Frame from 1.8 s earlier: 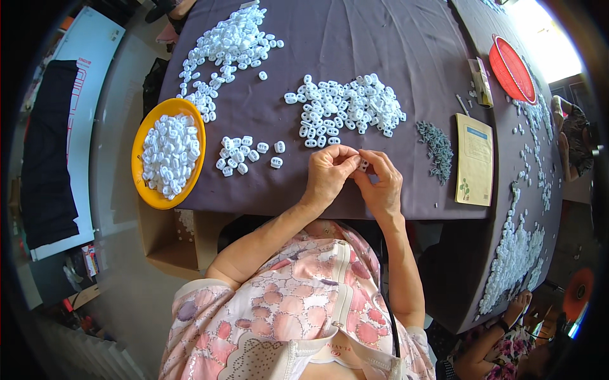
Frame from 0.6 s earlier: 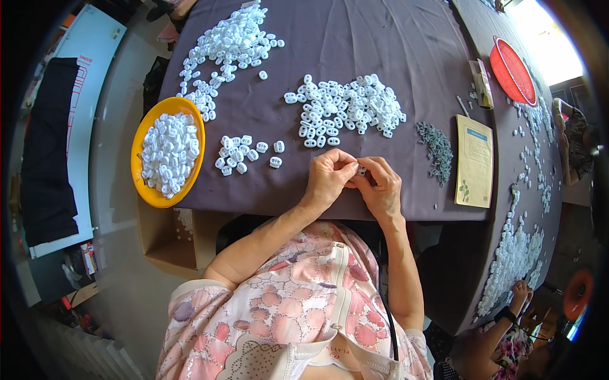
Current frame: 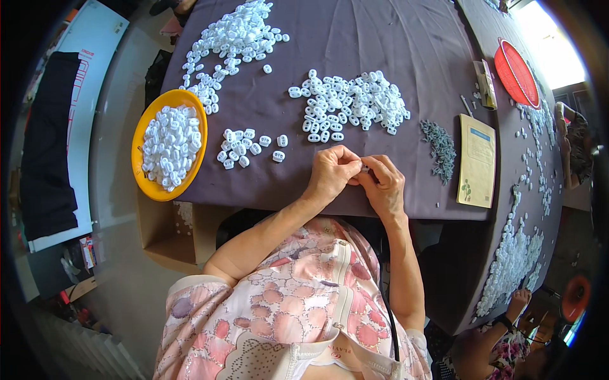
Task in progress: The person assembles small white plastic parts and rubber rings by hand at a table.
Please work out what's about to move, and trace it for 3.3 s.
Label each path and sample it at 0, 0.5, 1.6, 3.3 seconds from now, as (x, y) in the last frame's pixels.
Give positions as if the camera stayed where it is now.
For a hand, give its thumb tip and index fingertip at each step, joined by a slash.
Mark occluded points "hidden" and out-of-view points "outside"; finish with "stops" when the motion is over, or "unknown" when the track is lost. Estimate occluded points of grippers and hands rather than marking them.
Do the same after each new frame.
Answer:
left hand: (359, 160)/(359, 162) (360, 162)/(360, 164) (280, 153)/(277, 155) (397, 159)/(395, 167)
right hand: (361, 171)/(363, 160) (363, 170)/(365, 160) (426, 142)/(427, 141) (401, 165)/(399, 163)

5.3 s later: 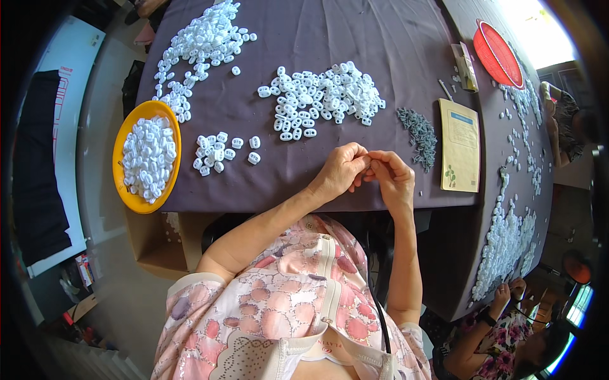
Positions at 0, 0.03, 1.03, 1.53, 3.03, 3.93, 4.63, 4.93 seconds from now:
left hand: (369, 156)/(369, 163) (369, 156)/(369, 164) (368, 152)/(369, 157) (367, 153)/(370, 155) (341, 127)/(340, 122) (338, 137)/(334, 127) (333, 134)/(333, 129) (342, 142)/(345, 140)
right hand: (374, 161)/(371, 154) (374, 161)/(371, 154) (373, 155)/(370, 159) (372, 156)/(368, 160) (366, 156)/(366, 157) (365, 155)/(367, 156) (363, 155)/(365, 153) (348, 142)/(348, 140)

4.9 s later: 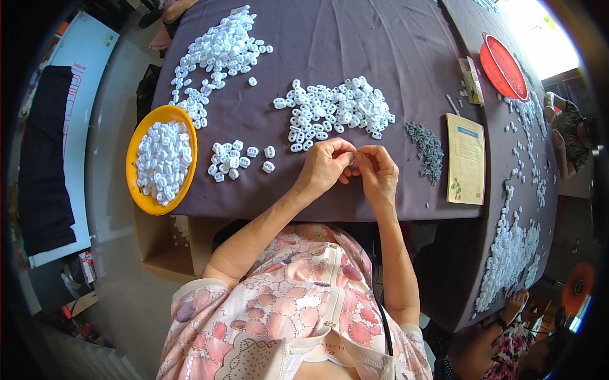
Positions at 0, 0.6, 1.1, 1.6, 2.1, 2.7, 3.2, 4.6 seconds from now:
white oval plastic part: hidden hidden hidden hidden hidden (321, 154) (321, 154) (332, 157)
left hand: (353, 154)/(355, 152) (351, 154)/(352, 153) (352, 159)/(353, 159) (351, 158)/(352, 159) (348, 162)/(350, 165) (340, 169)/(343, 169) (311, 166)/(312, 164) (326, 161)/(327, 162)
right hand: (359, 154)/(359, 152) (359, 154)/(359, 154) (362, 163)/(361, 163) (359, 164)/(361, 163) (354, 167)/(355, 166) (346, 174)/(347, 173) (334, 156)/(332, 148) (336, 158)/(336, 153)

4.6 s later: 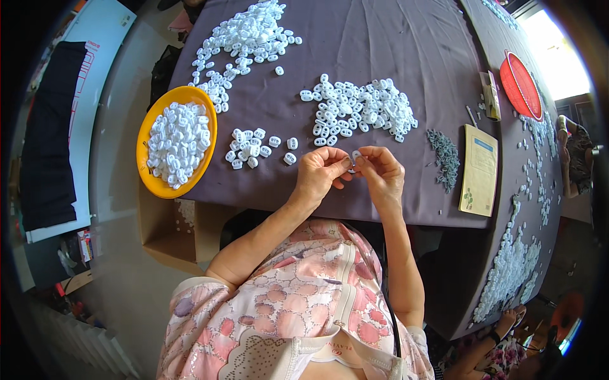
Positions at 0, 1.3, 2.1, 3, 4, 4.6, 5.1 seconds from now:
white oval plastic part: (356, 156) (366, 160) (363, 168) (363, 169) hidden hidden hidden
left hand: (349, 159)/(350, 159) (359, 155)/(362, 159) (357, 157)/(361, 164) (358, 160)/(361, 167) (354, 167)/(356, 174) (353, 164)/(356, 170) (351, 161)/(355, 167)
right hand: (359, 157)/(360, 152) (364, 168)/(367, 152) (363, 170)/(362, 155) (362, 171)/(364, 160) (357, 175)/(360, 166) (369, 179)/(372, 165) (434, 167)/(434, 165)

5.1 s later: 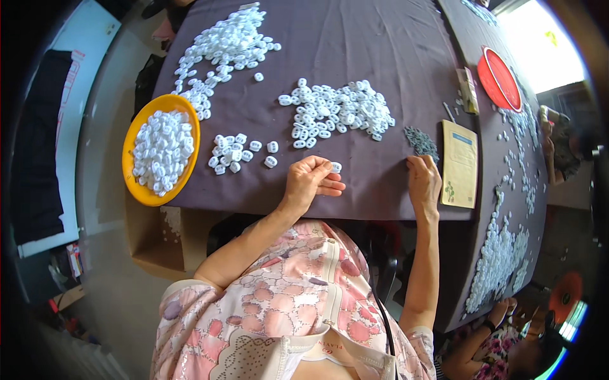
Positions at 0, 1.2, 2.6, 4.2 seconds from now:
left hand: (329, 162)/(334, 168) (342, 160)/(341, 155) (353, 145)/(352, 147) (355, 169)/(355, 169)
right hand: (413, 163)/(412, 161) (390, 166)/(391, 163) (383, 167)/(384, 163) (359, 173)/(362, 170)

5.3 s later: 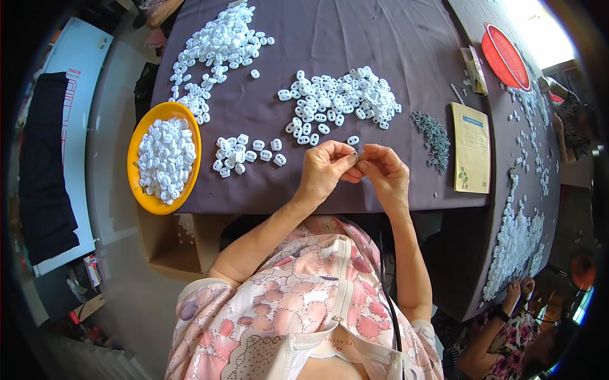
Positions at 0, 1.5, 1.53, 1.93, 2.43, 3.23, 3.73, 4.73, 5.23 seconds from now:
white oval plastic part: (353, 140) (364, 150) (364, 150) (356, 158) (355, 164) (362, 157) (362, 154) (355, 156) (360, 155)
right hand: (363, 160)/(365, 149) (367, 152)/(366, 144) (367, 152)/(366, 144) (362, 159)/(358, 153) (358, 161)/(358, 161) (366, 157)/(366, 152) stops

